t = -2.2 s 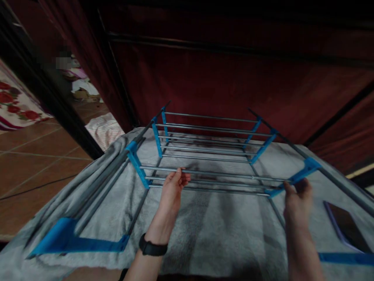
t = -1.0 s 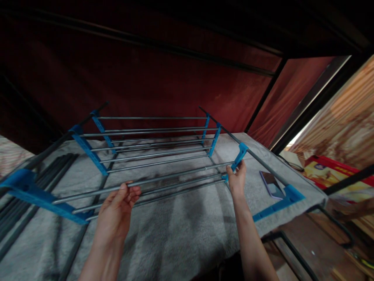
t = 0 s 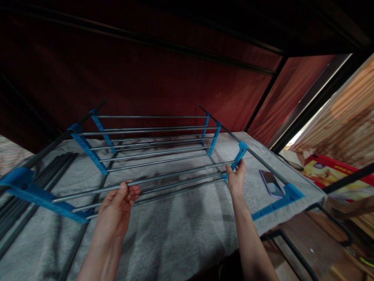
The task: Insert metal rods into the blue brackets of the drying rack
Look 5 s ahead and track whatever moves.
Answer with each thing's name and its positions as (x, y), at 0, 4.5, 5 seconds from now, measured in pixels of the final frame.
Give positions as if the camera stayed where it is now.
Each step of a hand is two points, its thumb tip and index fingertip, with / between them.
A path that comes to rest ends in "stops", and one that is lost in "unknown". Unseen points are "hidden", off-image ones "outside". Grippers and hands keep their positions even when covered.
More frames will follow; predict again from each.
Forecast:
left hand: (129, 182)/(128, 188) (61, 205)/(58, 209) unknown
right hand: (227, 165)/(239, 157) (231, 171)/(233, 161) (226, 178)/(225, 177)

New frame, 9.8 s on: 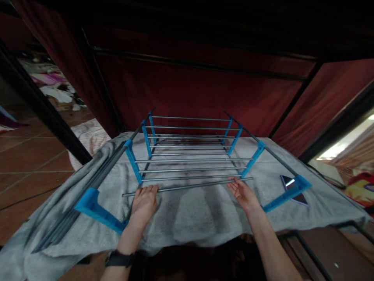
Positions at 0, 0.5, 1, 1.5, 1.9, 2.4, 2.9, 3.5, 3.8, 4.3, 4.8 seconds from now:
grey metal rod: (190, 187) (176, 192) (187, 189) (187, 190) (188, 191) (194, 189) (200, 190) (185, 188) (185, 186) (185, 187) (192, 187)
left hand: (151, 195)/(158, 191) (169, 198)/(179, 191) (172, 194)/(180, 190) (178, 193)/(180, 192) (179, 195)/(180, 192) (184, 193)/(186, 190) (185, 191)/(186, 194) (165, 188)/(166, 188) (167, 187)/(168, 187) (168, 183)/(169, 189) (151, 187)/(154, 186)
right hand: (233, 181)/(235, 179) (226, 183)/(227, 183) (243, 181)/(242, 179) (242, 182)/(242, 181) (229, 184)/(229, 183) (213, 188)/(214, 187) (217, 187)/(218, 187) (236, 182)/(238, 180) (234, 180)/(237, 179) (230, 179)/(230, 182) (241, 180)/(243, 183)

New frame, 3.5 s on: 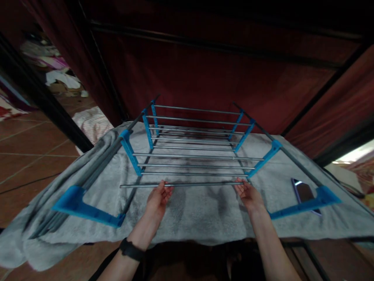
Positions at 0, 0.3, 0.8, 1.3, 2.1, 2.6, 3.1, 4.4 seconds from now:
grey metal rod: (186, 184) (186, 183) (186, 183) (193, 184) (202, 185) (210, 187) (208, 188) (195, 187)
left hand: (165, 183)/(166, 184) (167, 182)/(168, 183) (168, 178)/(169, 185) (151, 181)/(153, 181) (149, 180)/(149, 185) (150, 185)/(147, 183) (144, 184)/(145, 186) (139, 185)/(132, 181)
right hand: (242, 182)/(244, 180) (240, 180)/(243, 180) (235, 179)/(236, 182) (248, 181)/(249, 184) (244, 186)/(244, 185) (244, 186)/(245, 185) (242, 185)/(243, 185) (248, 185)/(251, 184)

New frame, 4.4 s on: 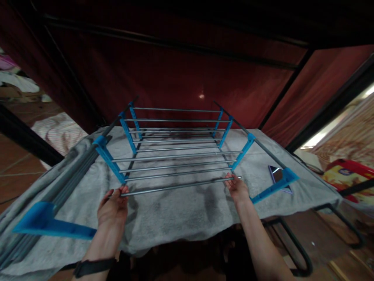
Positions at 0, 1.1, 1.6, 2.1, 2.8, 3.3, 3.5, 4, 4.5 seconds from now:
grey metal rod: (182, 186) (174, 193) (178, 190) (189, 191) (197, 190) (201, 189) (202, 189) (198, 190) (191, 189)
left hand: (122, 193)/(113, 191) (167, 194)/(166, 191) (173, 191)/(171, 190) (184, 197)/(186, 201) (175, 200)/(181, 195) (173, 199)/(178, 196) (176, 199)/(178, 198) (176, 200)/(176, 199) (172, 198)/(175, 197)
right hand: (232, 177)/(234, 176) (226, 181)/(227, 179) (214, 184)/(216, 183) (215, 185)/(215, 184) (220, 185)/(220, 182) (227, 184)/(228, 181) (231, 184)/(232, 180) unknown

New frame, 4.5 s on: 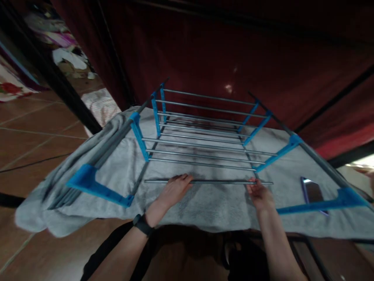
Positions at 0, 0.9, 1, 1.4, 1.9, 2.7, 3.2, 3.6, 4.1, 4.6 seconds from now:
grey metal rod: (209, 181) (191, 177) (190, 176) (189, 176) (192, 178) (204, 183) (217, 185) (217, 187) (225, 188) (230, 186)
left hand: (190, 186)/(192, 184) (187, 178)/(187, 179) (187, 177)/(187, 179) (188, 178)/(186, 177) (189, 179)/(188, 177) (193, 186)/(195, 184) (190, 187)/(194, 186) (194, 190)/(203, 185) (193, 192)/(201, 188) (192, 191)/(199, 187)
right hand: (255, 183)/(257, 181) (260, 181)/(261, 180) (259, 180)/(261, 180) (256, 177)/(260, 180) (253, 179)/(257, 180) (227, 188)/(230, 185) (232, 185)/(234, 185) (226, 189)/(229, 186) (231, 185)/(235, 188) (242, 184)/(243, 183)

